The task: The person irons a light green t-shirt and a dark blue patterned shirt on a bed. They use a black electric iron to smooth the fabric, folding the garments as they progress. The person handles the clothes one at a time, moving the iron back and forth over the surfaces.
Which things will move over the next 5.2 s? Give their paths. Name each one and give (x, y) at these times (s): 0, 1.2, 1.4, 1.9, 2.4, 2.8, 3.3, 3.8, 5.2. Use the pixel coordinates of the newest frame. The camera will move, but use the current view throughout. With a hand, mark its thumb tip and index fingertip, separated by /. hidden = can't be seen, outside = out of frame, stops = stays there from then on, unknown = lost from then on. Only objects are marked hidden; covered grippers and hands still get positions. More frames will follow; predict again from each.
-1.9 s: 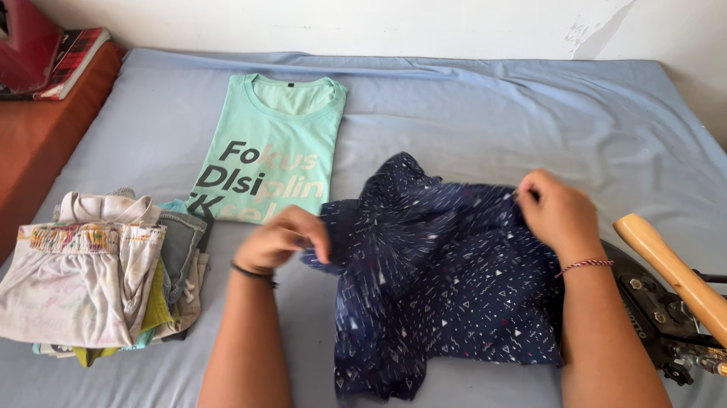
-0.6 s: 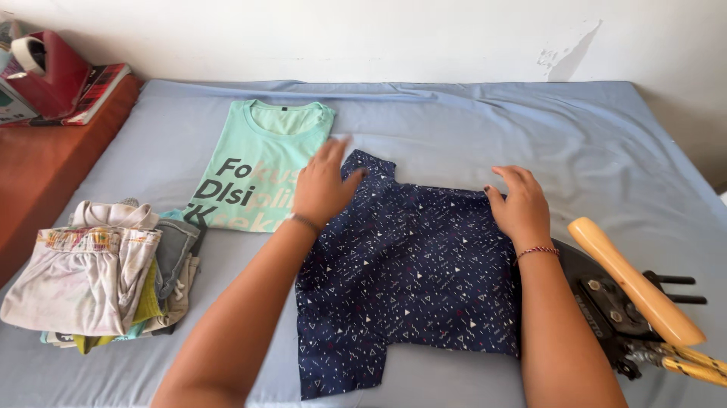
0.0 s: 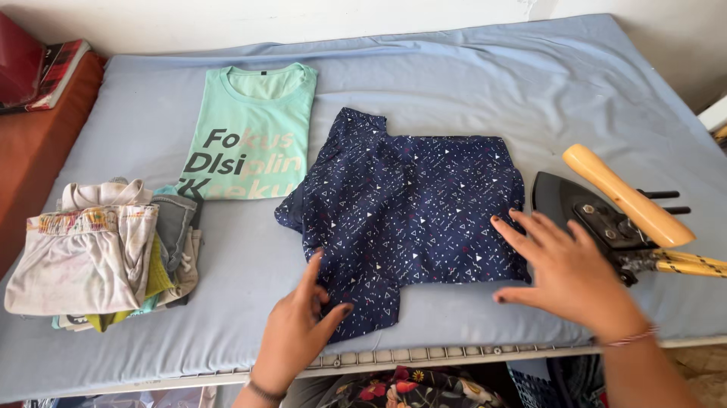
dark blue patterned shirt: (407, 213) (416, 247) (411, 250) (421, 259) (422, 255) (403, 253) (413, 251) (416, 244) (416, 244)
black iron with wooden handle: (598, 220) (598, 220) (598, 220) (598, 220) (598, 220) (598, 220) (598, 220) (597, 219) (508, 261)
left hand: (342, 313)/(318, 256) (343, 226)/(346, 205) (374, 223)/(361, 181) (351, 147)/(336, 152) (345, 141)/(337, 141) (400, 180)/(398, 173) (389, 209)/(386, 176) (363, 220)/(358, 185) (359, 222)/(357, 187)
right hand: (497, 291)/(496, 216) (500, 268)/(501, 207) (436, 209)/(437, 165) (474, 170)/(473, 156) (486, 164)/(491, 160) (401, 227)/(398, 193) (469, 169)/(481, 141) (629, 215)/(653, 163) (550, 276)/(540, 221)

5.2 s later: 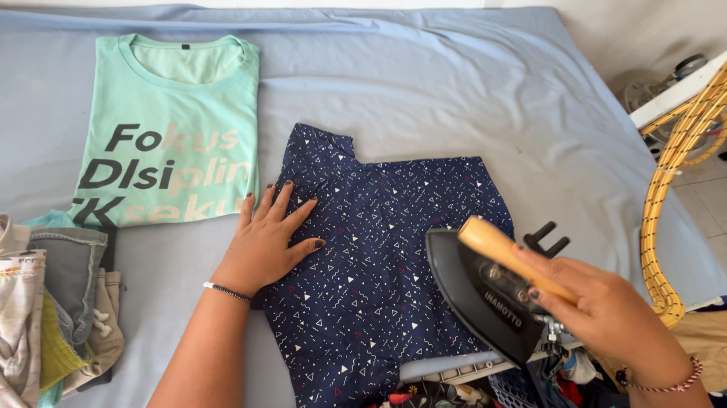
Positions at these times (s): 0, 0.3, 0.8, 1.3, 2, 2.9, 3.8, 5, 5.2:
black iron with wooden handle: (498, 289) (517, 254) (512, 274) (494, 209) (465, 193) (408, 214) (353, 236) (335, 209) (327, 199)
left hand: (320, 243)/(313, 200) (319, 244)/(313, 200) (320, 245)/(313, 201) (320, 245)/(313, 200) (322, 245)/(315, 202) (322, 246)/(314, 203) (299, 229)/(272, 173) (304, 228)/(289, 192) (304, 229)/(291, 194)
right hand: (531, 297)/(519, 241) (547, 255)/(543, 205) (546, 276)/(538, 232) (521, 206)/(516, 159) (489, 183)/(488, 143) (441, 198)/(423, 164) (384, 218)/(358, 187) (357, 175)/(352, 145) (346, 168)/(343, 138)

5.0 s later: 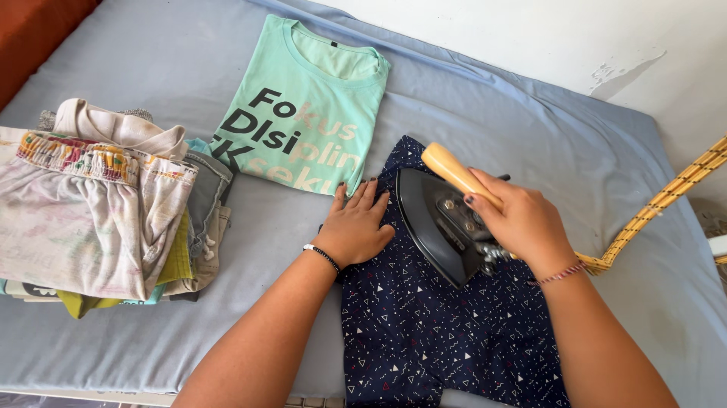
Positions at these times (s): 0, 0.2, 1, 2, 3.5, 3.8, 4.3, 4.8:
black iron with wooden handle: (448, 221) (442, 210) (442, 215) (444, 252) (461, 252) (436, 233) (467, 246) (442, 234)
left hand: (389, 228)/(383, 192) (388, 229)/(384, 194) (383, 232)/(385, 195) (348, 216)/(342, 213) (364, 178)/(365, 177) (363, 178)/(365, 177) (365, 173)/(364, 174) (378, 157)/(365, 158)
right hand: (469, 199)/(470, 172) (461, 189)/(463, 163) (461, 195)/(465, 168) (467, 246)/(450, 209) (477, 237)/(474, 203) (451, 216)/(449, 185) (482, 233)/(482, 200) (461, 213)/(461, 185)

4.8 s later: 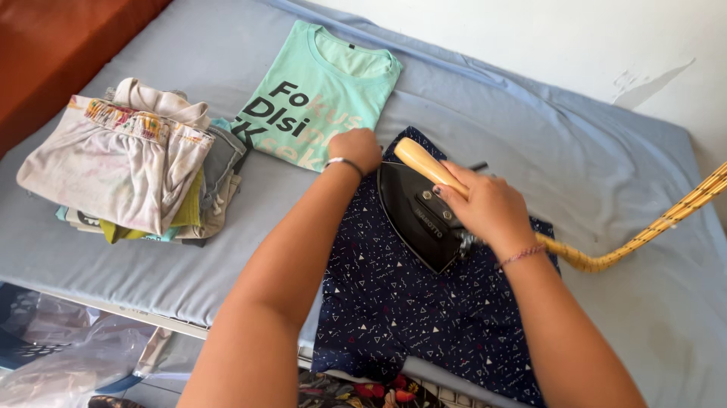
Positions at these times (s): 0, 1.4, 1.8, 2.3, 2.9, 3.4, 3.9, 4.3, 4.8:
black iron with wooden handle: (423, 211) (427, 200) (428, 202) (505, 283) (523, 258) (514, 329) (534, 239) (517, 285) (504, 256)
left hand: (379, 147)/(369, 149) (407, 132)/(402, 126) (405, 186)/(381, 150) (404, 190)/(396, 163) (404, 188)/(393, 159) (407, 187)/(394, 156) (406, 187)/(392, 156) (412, 215)/(411, 181) (411, 236)/(414, 198)
right hand: (439, 191)/(443, 167) (444, 183)/(453, 162) (441, 188)/(447, 162) (530, 274)/(535, 246) (551, 250)/(553, 221) (554, 348)/(539, 306) (557, 228)/(570, 204) (554, 287)/(541, 258) (529, 249)/(536, 219)

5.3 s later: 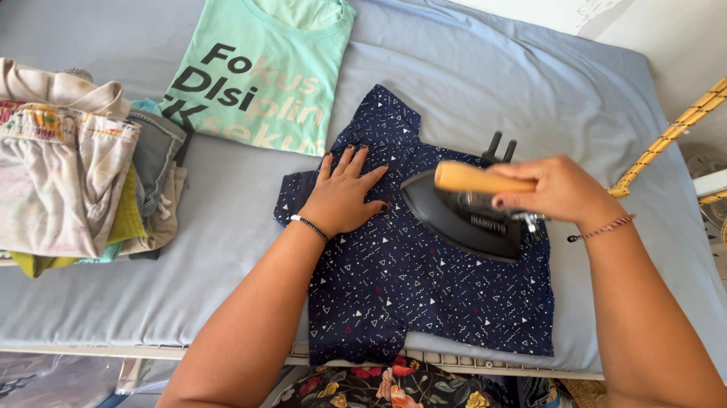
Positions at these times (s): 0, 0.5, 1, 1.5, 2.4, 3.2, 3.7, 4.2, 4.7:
black iron with wooden handle: (468, 211) (449, 290) (435, 213) (394, 280) (384, 301) (379, 192) (413, 229) (398, 236) (497, 314)
left hand: (385, 207)/(385, 166) (382, 207)/(384, 166) (354, 224)/(350, 193) (305, 252)/(291, 258) (302, 268)/(318, 229) (305, 267)/(313, 235) (302, 271)/(311, 239) (300, 263)/(312, 232) (304, 267)/(317, 232)
right hand: (499, 207)/(492, 174) (486, 309)/(470, 269) (452, 194)/(461, 165) (436, 286)/(414, 248) (419, 312)/(400, 264) (392, 172)/(400, 141) (434, 211)/(442, 176) (419, 227)/(414, 186) (526, 329)/(522, 284)

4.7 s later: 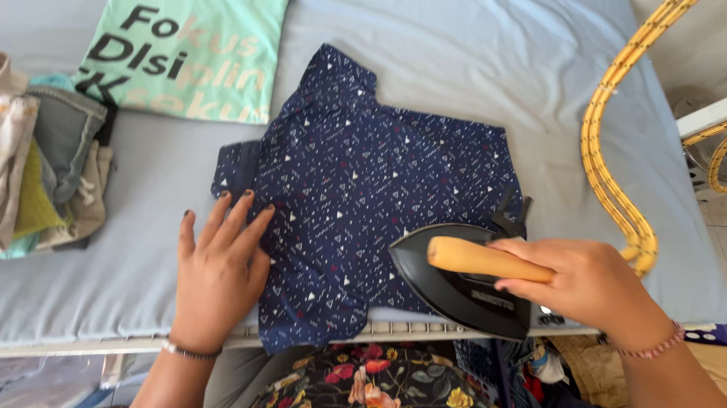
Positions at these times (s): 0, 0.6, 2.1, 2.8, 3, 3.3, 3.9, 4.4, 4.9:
black iron with wooden handle: (468, 277) (515, 183) (403, 157) (360, 166) (340, 153) (357, 192) (373, 227) (366, 135) (403, 258)
left hand: (261, 249)/(271, 210) (314, 274)/(313, 232) (317, 276)/(315, 235) (319, 278)/(316, 238) (318, 276)/(315, 234) (308, 260)/(271, 195) (286, 263)/(272, 193) (289, 265)/(280, 200) (284, 263)/(275, 195)
right hand: (497, 288)/(492, 243) (543, 169)/(561, 146) (422, 132)/(430, 106) (375, 141)/(380, 110) (349, 124)/(354, 93) (378, 168)/(366, 138) (397, 215)/(396, 170) (374, 110)/(381, 79) (445, 270)/(426, 226)

